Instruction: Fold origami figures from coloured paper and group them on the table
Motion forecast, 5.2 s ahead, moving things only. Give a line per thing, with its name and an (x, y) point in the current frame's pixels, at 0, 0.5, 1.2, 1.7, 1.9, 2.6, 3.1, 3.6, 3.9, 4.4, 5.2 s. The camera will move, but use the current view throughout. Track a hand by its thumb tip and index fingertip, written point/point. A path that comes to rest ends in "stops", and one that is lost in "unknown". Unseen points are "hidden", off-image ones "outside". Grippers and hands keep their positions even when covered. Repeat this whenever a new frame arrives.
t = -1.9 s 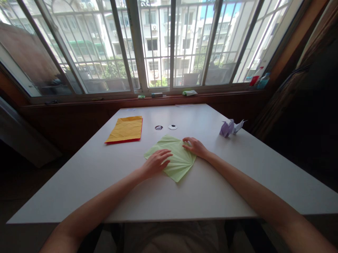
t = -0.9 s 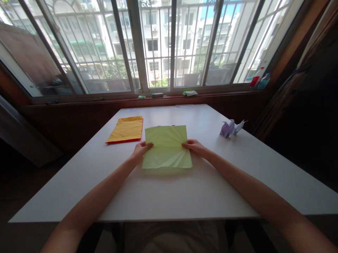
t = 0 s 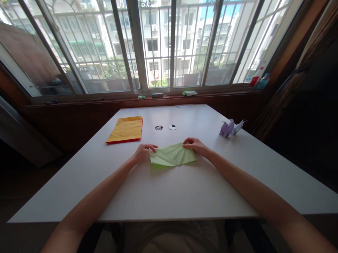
light green origami paper: (172, 155) (170, 167) (171, 166) (178, 188) (180, 181) (179, 165) (182, 159) (185, 167) (187, 174) (181, 156) (188, 159)
left hand: (149, 151)/(156, 152) (165, 160)/(171, 154) (167, 163)/(172, 155) (168, 160)/(170, 151) (167, 157)/(167, 152) (161, 149)/(158, 147) (160, 147)/(160, 147) (160, 156)/(165, 157) (163, 161)/(168, 160) (167, 175)/(166, 173) (175, 193)/(177, 171)
right hand: (183, 146)/(183, 144) (179, 151)/(177, 144) (180, 150)/(179, 145) (176, 159)/(172, 154) (177, 148)/(175, 144) (178, 145)/(176, 149) (182, 140)/(179, 151) (179, 155)/(176, 156) (179, 163)/(170, 162) unknown

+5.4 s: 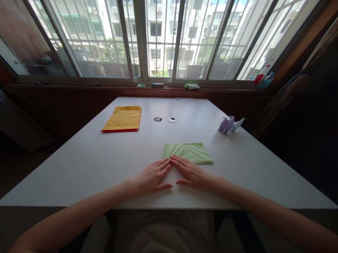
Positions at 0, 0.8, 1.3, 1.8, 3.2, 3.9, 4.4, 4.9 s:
light green origami paper: (187, 153) (183, 163) (186, 154) (180, 158) (180, 159) (180, 160) (175, 154) (171, 147)
left hand: (172, 187)/(176, 164) (165, 166)/(165, 166) (163, 165)/(164, 166) (159, 172)/(162, 171) (165, 184)/(163, 164) (163, 166)/(162, 166) (163, 157)/(163, 159) (158, 150)/(157, 148)
right hand: (178, 181)/(170, 160) (173, 164)/(169, 157) (172, 163)/(171, 164) (179, 175)/(171, 169) (188, 181)/(190, 159) (190, 163)/(188, 158) (177, 157)/(174, 156) (176, 169)/(170, 150)

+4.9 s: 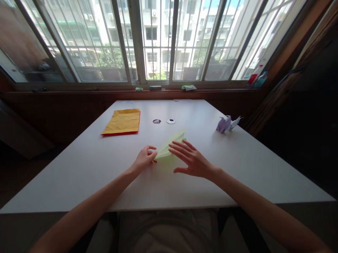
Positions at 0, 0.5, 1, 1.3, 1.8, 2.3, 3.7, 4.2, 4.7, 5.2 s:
light green origami paper: (170, 148) (178, 154) (182, 156) (183, 151) (184, 152) (186, 151) (180, 153) (184, 147) (181, 149) (179, 149)
left hand: (158, 151)/(157, 150) (163, 162)/(167, 164) (165, 162)/(168, 159) (167, 167)/(168, 167) (165, 163)/(168, 159) (168, 164)/(174, 161) (165, 160)/(170, 157) (167, 163)/(172, 158) (166, 162)/(169, 159) (160, 158)/(166, 154)
right hand: (176, 169)/(170, 150) (181, 166)/(170, 163) (177, 155)/(177, 152) (179, 162)/(180, 163) (176, 155)/(182, 159) (177, 157)/(175, 156) (180, 152)/(178, 145) (174, 167)/(170, 152) (184, 151)/(184, 141) (181, 154)/(177, 152)

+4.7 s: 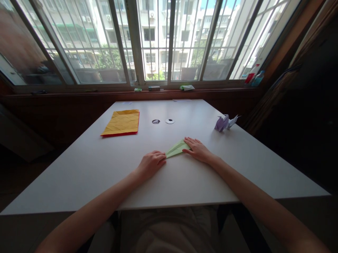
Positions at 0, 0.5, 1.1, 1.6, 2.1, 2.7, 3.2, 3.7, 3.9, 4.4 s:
light green origami paper: (180, 148) (178, 148) (176, 147) (174, 132) (170, 150) (177, 149) (180, 151) (178, 151) stops
left hand: (165, 161)/(168, 158) (159, 157)/(165, 153) (161, 156)/(165, 153) (158, 149)/(159, 145) (160, 154)/(161, 154) (157, 154)/(160, 155) (156, 165)/(160, 158) (157, 169)/(154, 158) (157, 169)/(154, 158) (163, 152)/(160, 152)
right hand: (183, 150)/(182, 140) (180, 152)/(176, 150) (181, 149)/(178, 146) (175, 145)/(175, 149) (174, 149)/(171, 149) (168, 152)/(165, 154) (164, 167)/(160, 157) (161, 177)/(159, 157) (169, 174)/(167, 154) (184, 170)/(182, 152)

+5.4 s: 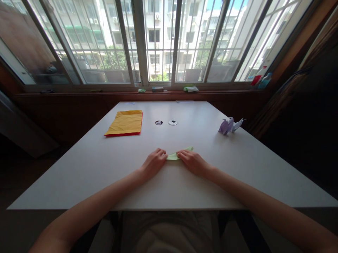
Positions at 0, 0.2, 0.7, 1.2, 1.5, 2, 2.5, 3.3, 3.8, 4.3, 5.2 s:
light green origami paper: (177, 155) (176, 155) (176, 155) (182, 149) (181, 148) (181, 148) (182, 148) (178, 151) (178, 151) (169, 130) (181, 132)
left hand: (165, 159)/(167, 159) (166, 160)/(167, 160) (164, 154)/(165, 154) (166, 165)/(171, 155) (165, 168)/(168, 155) unknown
right hand: (181, 159)/(178, 160) (178, 159)/(179, 160) (177, 153)/(177, 152) (172, 166)/(168, 155) (177, 164)/(175, 150) (187, 147)/(185, 139) (189, 136)/(186, 131) (183, 159)/(181, 145) (185, 152)/(183, 149) (179, 138)/(179, 139) (173, 149)/(173, 152)

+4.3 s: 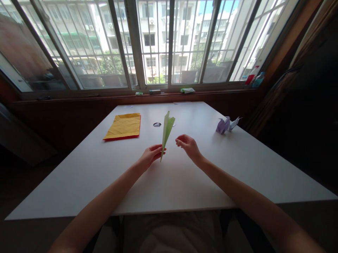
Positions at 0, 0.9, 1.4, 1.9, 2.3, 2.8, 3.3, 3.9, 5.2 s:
light green origami paper: (167, 131) (179, 133) (192, 138) (196, 140) (197, 140) (195, 139) (195, 146) (187, 142) (214, 126)
left hand: (163, 147)/(165, 146) (172, 154)/(176, 148) (170, 151)/(170, 149) (164, 148)/(163, 147) (162, 147)/(160, 146) (168, 153)/(165, 140) (170, 157)/(177, 148) (165, 153)/(171, 145) (157, 148)/(157, 139)
right hand: (177, 139)/(178, 140) (172, 150)/(172, 153) (171, 149)/(171, 150) (174, 147)/(176, 148) (177, 145)/(177, 146) (175, 147)/(176, 147) (170, 154)/(173, 149) (184, 146)/(185, 141) (223, 129)/(222, 129)

